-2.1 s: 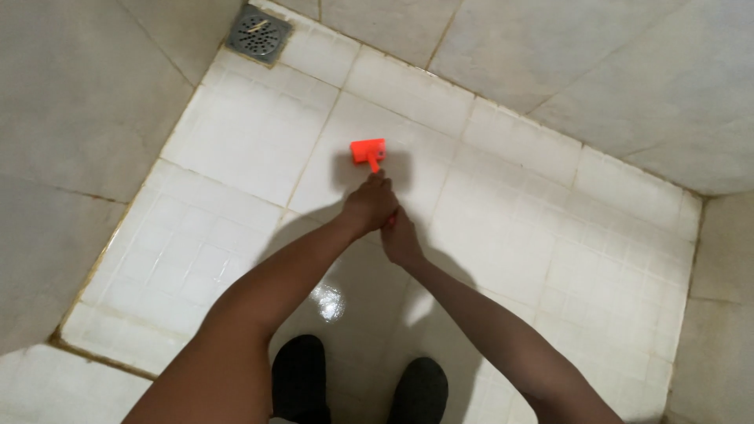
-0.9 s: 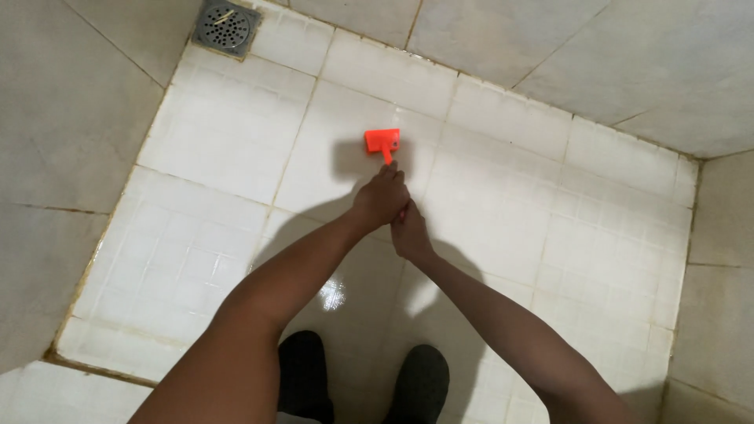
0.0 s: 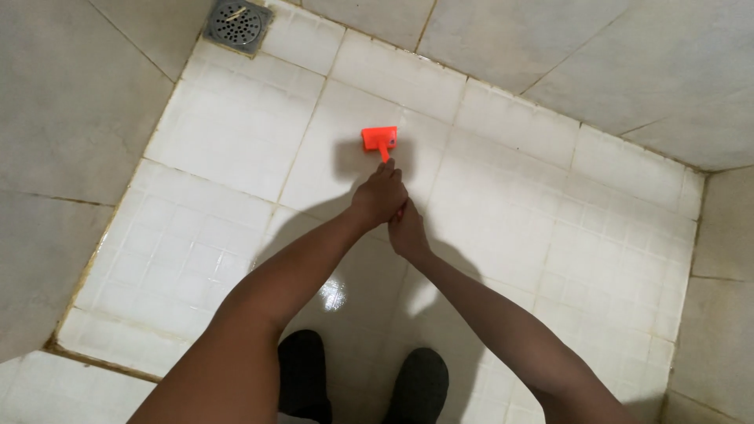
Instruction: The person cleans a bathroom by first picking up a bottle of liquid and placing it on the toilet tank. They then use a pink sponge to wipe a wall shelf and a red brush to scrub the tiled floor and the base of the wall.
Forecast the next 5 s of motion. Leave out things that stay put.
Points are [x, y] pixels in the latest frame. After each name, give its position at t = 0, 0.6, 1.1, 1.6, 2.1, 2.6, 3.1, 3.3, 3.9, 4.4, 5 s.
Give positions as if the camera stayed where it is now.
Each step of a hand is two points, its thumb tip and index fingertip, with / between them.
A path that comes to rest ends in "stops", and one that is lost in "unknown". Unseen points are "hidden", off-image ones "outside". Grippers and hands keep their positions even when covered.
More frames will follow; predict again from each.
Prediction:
red scrub brush: [384, 153] [364, 149] [371, 156] [366, 141] [377, 149] [357, 151] [372, 150] [366, 154] [383, 149] [372, 150] [395, 146]
left hand: [394, 201]/[389, 191] [380, 198]/[376, 176] [385, 200]/[379, 193] [384, 181]/[378, 162] [393, 185]/[388, 170] [375, 186]/[369, 171] [386, 191]/[382, 173] [383, 189]/[376, 172] [400, 188]/[393, 171] [388, 188]/[382, 170] [405, 192]/[403, 177]
right hand: [393, 209]/[393, 203] [377, 209]/[380, 199] [384, 214]/[385, 201] [376, 202]/[378, 192] [386, 206]/[388, 198] [368, 207]/[373, 194] [379, 206]/[382, 197] [372, 208]/[377, 199] [389, 206]/[393, 195] [379, 207]/[383, 197] [396, 207]/[403, 191]

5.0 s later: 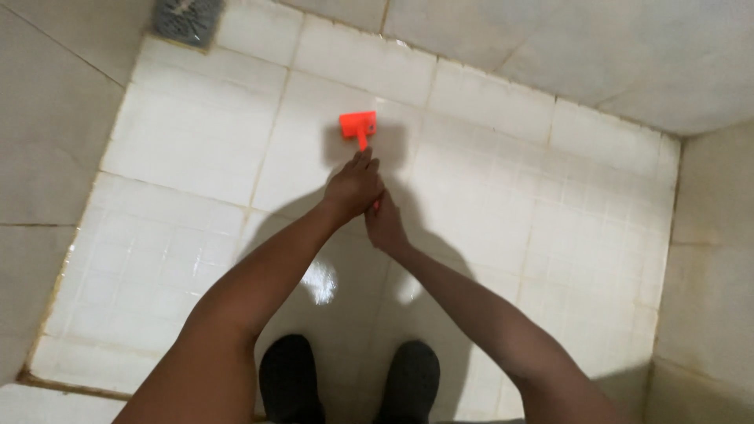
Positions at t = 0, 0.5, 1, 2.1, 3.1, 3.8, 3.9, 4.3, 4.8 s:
red scrub brush: [362, 140] [349, 149] [349, 144] [351, 137] [352, 135] [403, 133] [391, 129] [371, 130] [389, 133]
left hand: [376, 186]/[373, 171] [366, 189]/[361, 173] [365, 193]/[358, 164] [359, 188]/[363, 167] [358, 181]/[362, 161] [401, 181]/[408, 160] [389, 181]/[398, 158] [377, 180]/[382, 157] [394, 180]/[400, 161]
right hand: [369, 201]/[375, 184] [359, 209]/[364, 197] [358, 206]/[363, 191] [356, 197]/[363, 176] [355, 192]/[366, 157] [393, 189]/[410, 160] [383, 187]/[401, 158] [372, 185]/[386, 155] [387, 185]/[402, 155]

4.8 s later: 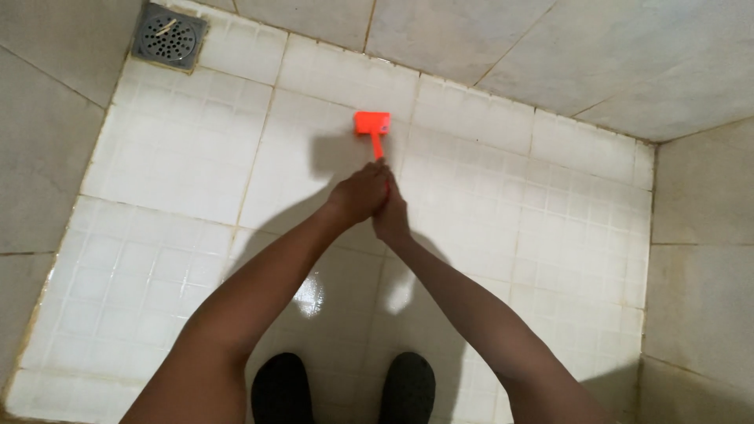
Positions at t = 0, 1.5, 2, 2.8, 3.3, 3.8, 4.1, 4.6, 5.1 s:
red scrub brush: [377, 143] [356, 149] [369, 147] [386, 151] [329, 148] [368, 154] [323, 156] [351, 159] [331, 162]
left hand: [383, 189]/[388, 170] [367, 196]/[369, 175] [375, 195]/[379, 174] [400, 196]/[401, 176] [344, 193]/[344, 173] [384, 200]/[383, 179] [341, 201]/[339, 180] [369, 206]/[369, 184] [347, 209]/[345, 184]
right hand: [376, 194]/[391, 164] [363, 205]/[374, 174] [370, 203]/[382, 172] [392, 206]/[402, 176] [342, 205]/[351, 172] [379, 211]/[385, 181] [337, 212]/[344, 180] [369, 218]/[376, 184] [346, 220]/[351, 184]

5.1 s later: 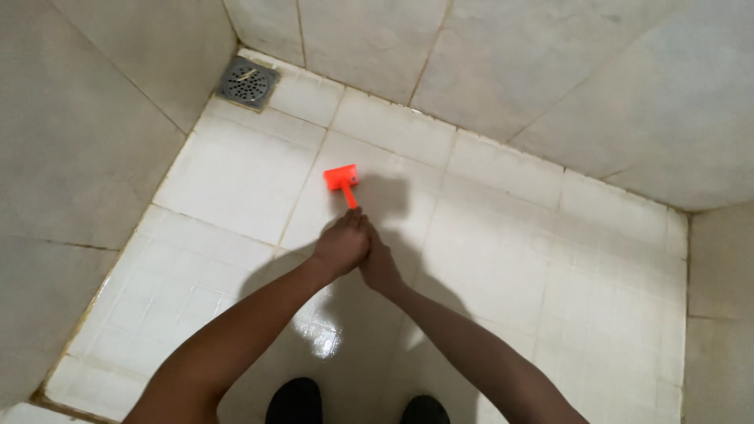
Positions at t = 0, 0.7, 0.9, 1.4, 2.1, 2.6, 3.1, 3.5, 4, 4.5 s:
red scrub brush: [349, 194] [379, 188] [361, 188] [352, 191] [342, 193] [381, 192] [331, 194] [386, 191] [336, 190] [401, 190]
left hand: [360, 239]/[360, 216] [391, 236]/[393, 215] [376, 234]/[375, 214] [372, 236]/[370, 217] [362, 234]/[358, 217] [400, 240]/[397, 220] [355, 237]/[350, 214] [400, 238]/[401, 214] [358, 234]/[354, 210] [410, 238]/[411, 216]
right hand: [358, 249]/[366, 216] [387, 244]/[394, 218] [372, 243]/[379, 214] [371, 247]/[376, 218] [361, 247]/[363, 217] [397, 247]/[402, 220] [353, 245]/[356, 216] [397, 248]/[405, 220] [355, 246]/[360, 212] [404, 247]/[416, 220]

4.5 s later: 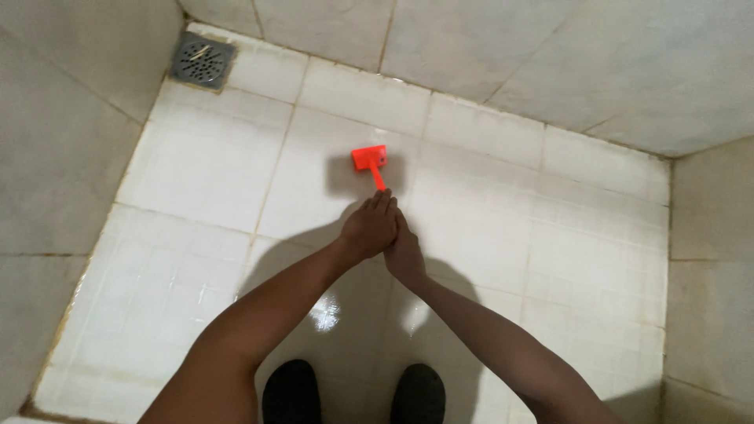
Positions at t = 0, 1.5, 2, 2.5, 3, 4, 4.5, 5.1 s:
red scrub brush: [377, 175] [324, 168] [378, 169] [342, 167] [378, 171] [364, 166] [341, 169] [363, 170]
left hand: [390, 224]/[390, 201] [340, 215]/[339, 191] [387, 219]/[389, 197] [355, 214]/[356, 192] [393, 219]/[391, 198] [381, 211]/[379, 190] [357, 214]/[355, 192] [381, 218]/[378, 195]
right hand: [385, 233]/[395, 205] [337, 227]/[347, 196] [381, 227]/[394, 200] [353, 227]/[363, 198] [382, 229]/[395, 201] [373, 220]/[383, 197] [352, 223]/[361, 197] [373, 227]/[383, 202]

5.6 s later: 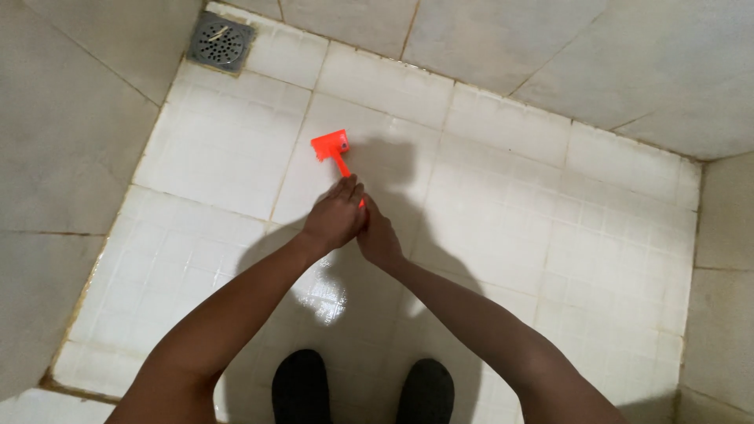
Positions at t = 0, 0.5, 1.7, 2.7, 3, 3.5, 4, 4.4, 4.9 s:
red scrub brush: [341, 163] [394, 167] [359, 161] [342, 165] [332, 169] [374, 173] [334, 168] [371, 169] [332, 162]
left hand: [361, 209]/[358, 185] [408, 217]/[406, 193] [375, 212]/[376, 191] [363, 213]/[360, 190] [358, 215]/[353, 191] [393, 223]/[393, 198] [363, 214]/[358, 191] [398, 217]/[395, 192] [357, 206]/[354, 183]
right hand: [359, 216]/[364, 191] [400, 221]/[407, 199] [372, 220]/[381, 192] [359, 225]/[366, 197] [355, 224]/[359, 197] [394, 229]/[398, 203] [364, 224]/[365, 195] [402, 228]/[403, 199] [364, 220]/[365, 190]

